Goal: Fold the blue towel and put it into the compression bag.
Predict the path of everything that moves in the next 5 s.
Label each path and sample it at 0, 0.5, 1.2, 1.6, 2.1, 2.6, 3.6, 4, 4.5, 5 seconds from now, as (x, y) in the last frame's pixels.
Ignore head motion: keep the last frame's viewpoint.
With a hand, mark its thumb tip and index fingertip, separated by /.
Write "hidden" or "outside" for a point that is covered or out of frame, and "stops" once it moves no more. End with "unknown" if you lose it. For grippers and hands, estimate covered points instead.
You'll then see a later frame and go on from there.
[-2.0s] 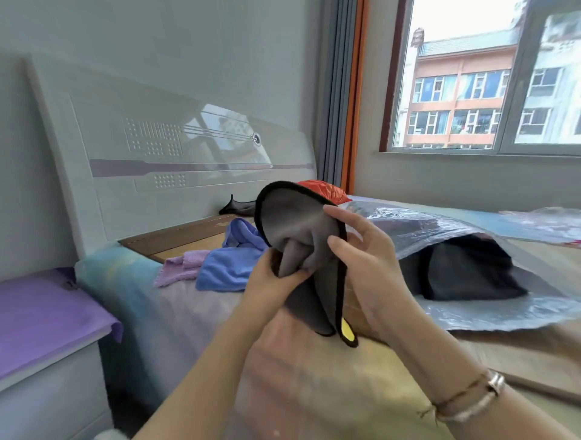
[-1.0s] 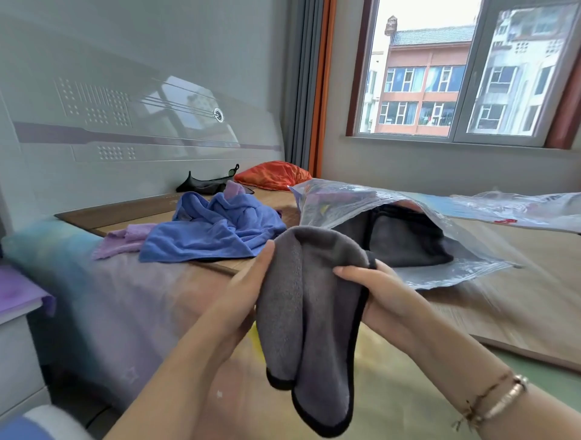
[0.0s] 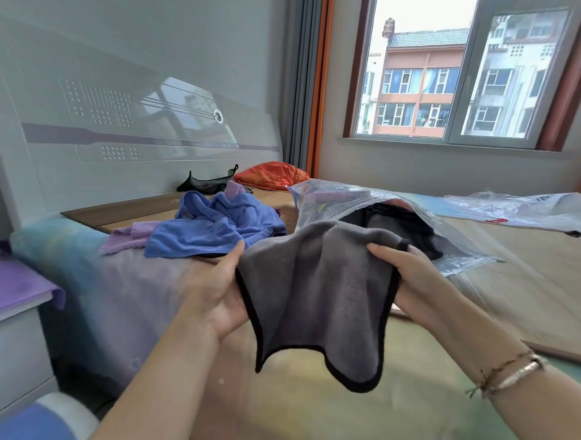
gray and yellow cloth with black trim: (320, 295) (315, 304) (319, 293) (326, 313) (310, 307) (327, 325) (362, 238) (355, 241) (353, 241) (352, 235)
clear plastic compression bag: (381, 218) (381, 218) (381, 218) (381, 218) (381, 218) (381, 218) (381, 218) (381, 218) (383, 234) (383, 231)
left hand: (251, 241)/(279, 247) (224, 232)/(207, 237) (234, 242)/(230, 255) (298, 248)/(301, 251) (288, 237)/(298, 235) (335, 265)/(347, 257) (340, 237)/(337, 205) (341, 263)/(332, 225) (308, 238)/(297, 245) (301, 240)/(305, 252)
right hand: (366, 246)/(356, 237) (408, 233)/(405, 237) (401, 235)/(403, 227) (334, 263)/(335, 212) (335, 279)/(299, 241) (367, 263)/(353, 228) (384, 229)/(380, 228) (358, 254)/(373, 225) (319, 264)/(321, 232) (299, 239)/(312, 235)

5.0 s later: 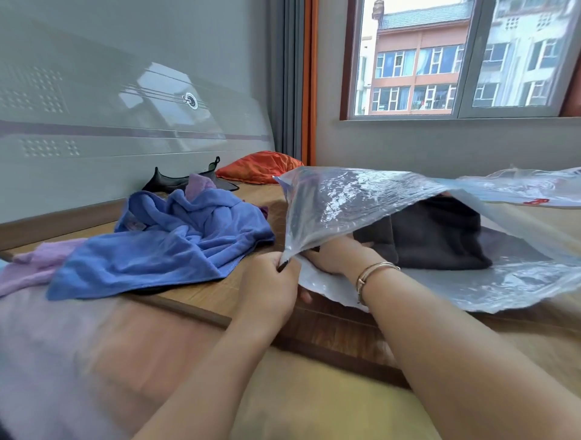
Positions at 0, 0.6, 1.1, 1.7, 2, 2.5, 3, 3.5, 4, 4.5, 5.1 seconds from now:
blue towel: (172, 240) (172, 240) (172, 240) (166, 265) (175, 270) (186, 291) (326, 390) (286, 394) (266, 397) outside (279, 365)
light purple towel: (35, 265) (35, 265) (35, 265) (35, 265) (35, 265) (35, 265) (35, 265) (134, 281) (133, 274) (114, 286) (114, 264)
gray and yellow cloth with black trim: hidden hidden hidden hidden hidden hidden (38, 414) (77, 401) (198, 299) (218, 301) (158, 295)
clear plastic compression bag: (418, 231) (404, 226) stops
left hand: (291, 259)/(299, 277) (159, 312)/(164, 313) (82, 328)/(89, 317) (143, 321)/(89, 293) (132, 343)/(134, 331) (155, 294)/(154, 275) (180, 310)/(176, 320) (185, 355)/(202, 292) (193, 297)/(199, 267) (199, 296)/(197, 266) (195, 258)/(220, 246)
right hand: (291, 250)/(311, 241) (255, 309)/(249, 329) (176, 287)/(174, 290) (224, 301)/(232, 281) (216, 311)/(231, 318) (246, 265)/(228, 279) (353, 266)/(349, 286) (296, 366)/(282, 286) (284, 341)/(284, 333) (406, 407)/(391, 385) (244, 312)/(242, 259)

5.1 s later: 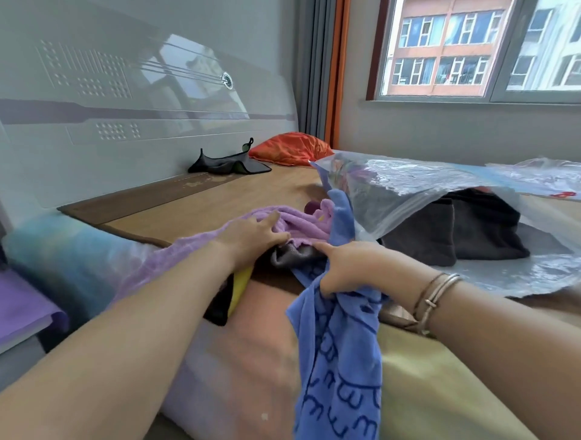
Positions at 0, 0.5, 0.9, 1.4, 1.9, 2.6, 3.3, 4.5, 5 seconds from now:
blue towel: (340, 327) (323, 290) (344, 283) outside outside outside outside (553, 349) (510, 385)
light purple towel: (204, 240) (179, 228) (167, 255) (172, 367) stops
gray and yellow cloth with black trim: (259, 268) (246, 231) (238, 205) (237, 213) stops
left hand: (273, 239)/(289, 229) (216, 203)/(208, 192) (278, 200)/(273, 201) (462, 297)/(452, 288) (486, 337)/(456, 309) (465, 302)/(450, 311) (447, 292)/(354, 191) (355, 196)/(356, 185) (354, 194)/(376, 161)
right hand: (324, 284)/(313, 242) (333, 270)/(328, 248) (373, 232)/(390, 202) (506, 378)/(506, 280) outside outside/(532, 325) outside outside outside

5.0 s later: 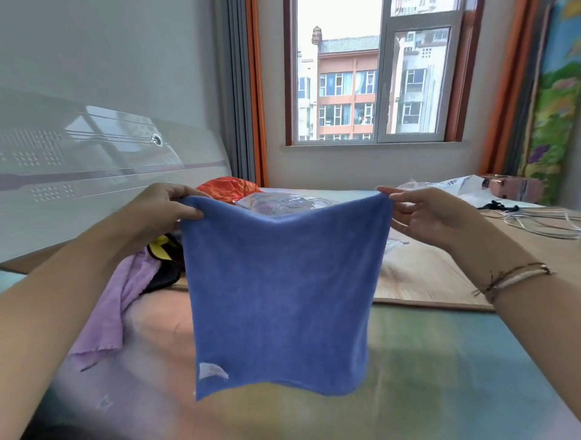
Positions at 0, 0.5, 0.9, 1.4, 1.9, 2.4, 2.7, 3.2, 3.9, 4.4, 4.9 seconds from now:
blue towel: (283, 295) (433, 274) (461, 258) (474, 257) (474, 265) (475, 270) (465, 270) (459, 274) (452, 278) (442, 279) (436, 281)
left hand: (202, 220)/(213, 204) (372, 210)/(376, 196) (400, 194)/(402, 169) (400, 257)/(399, 258) (401, 283)/(402, 277) (418, 289)/(418, 289) (421, 288)/(418, 281) (411, 293)/(418, 282) (395, 277)/(391, 276) (462, 297)/(463, 275) (403, 283)/(404, 270)
right hand: (390, 202)/(379, 190) (539, 172)/(539, 144) (533, 190)/(534, 173) (427, 278)/(424, 270) (451, 283)/(461, 297) (434, 263)/(433, 270) (426, 281)/(424, 288) (421, 294)/(414, 285) (504, 309)/(510, 295) (463, 300)/(461, 280) (461, 288)/(474, 296)

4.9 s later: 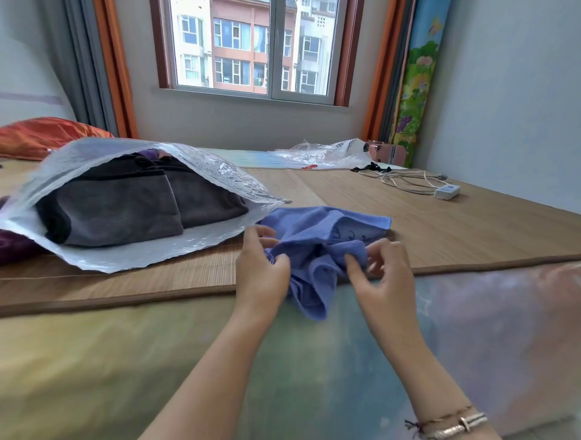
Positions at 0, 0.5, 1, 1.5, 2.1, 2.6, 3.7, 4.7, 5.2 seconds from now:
blue towel: (320, 249) (317, 251) (313, 256) (335, 237) (394, 213) (394, 80) (390, 251) (385, 241) (362, 241)
left hand: (280, 255)/(282, 237) (305, 244)/(302, 251) (310, 239)/(313, 240) (314, 227)/(293, 216) (261, 77)/(247, 80) outside (317, 216)/(319, 218) (374, 246)/(361, 230) (313, 240)/(305, 235)
right hand: (348, 255)/(362, 265) (339, 255)/(341, 239) (324, 245)/(333, 246) (399, 182)/(392, 164) (524, 41)/(514, 22) outside (464, 221)/(464, 226) (453, 240)/(463, 247) (376, 198)/(380, 197)

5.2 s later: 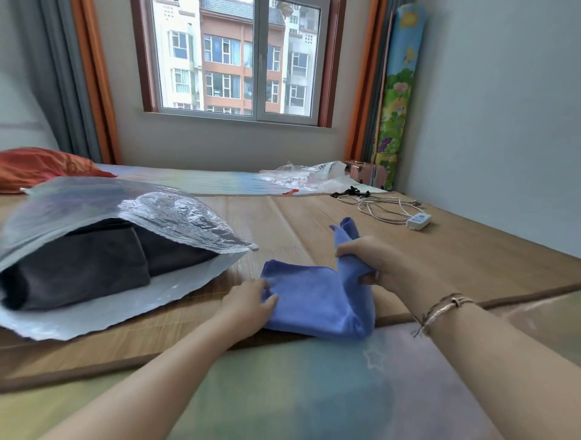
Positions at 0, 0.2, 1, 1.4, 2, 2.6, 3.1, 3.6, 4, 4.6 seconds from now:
blue towel: (322, 295) (297, 293) (306, 301) (309, 324) (131, 369) (136, 284) (172, 247) (161, 247) (159, 235) (138, 249)
clear plastic compression bag: (109, 249) (109, 249) (109, 249) (109, 249) (109, 249) (109, 249) (106, 249) (123, 256) (126, 250) (105, 254)
left hand: (276, 293)/(270, 285) (239, 299)/(250, 297) (264, 291)/(244, 309) (274, 327)/(255, 343) (89, 327)/(82, 306) (111, 294)/(97, 294) (110, 286)/(105, 296) (138, 293)/(127, 267) (130, 297)/(132, 277) (25, 361)/(62, 343)
right hand: (334, 254)/(337, 253) (271, 279)/(275, 280) (274, 284)/(278, 268) (282, 303)/(279, 288) (173, 323)/(138, 274) (159, 256)/(161, 239) (194, 229)/(200, 220) (139, 268)/(141, 231) (124, 253)/(134, 218) (115, 296)/(125, 285)

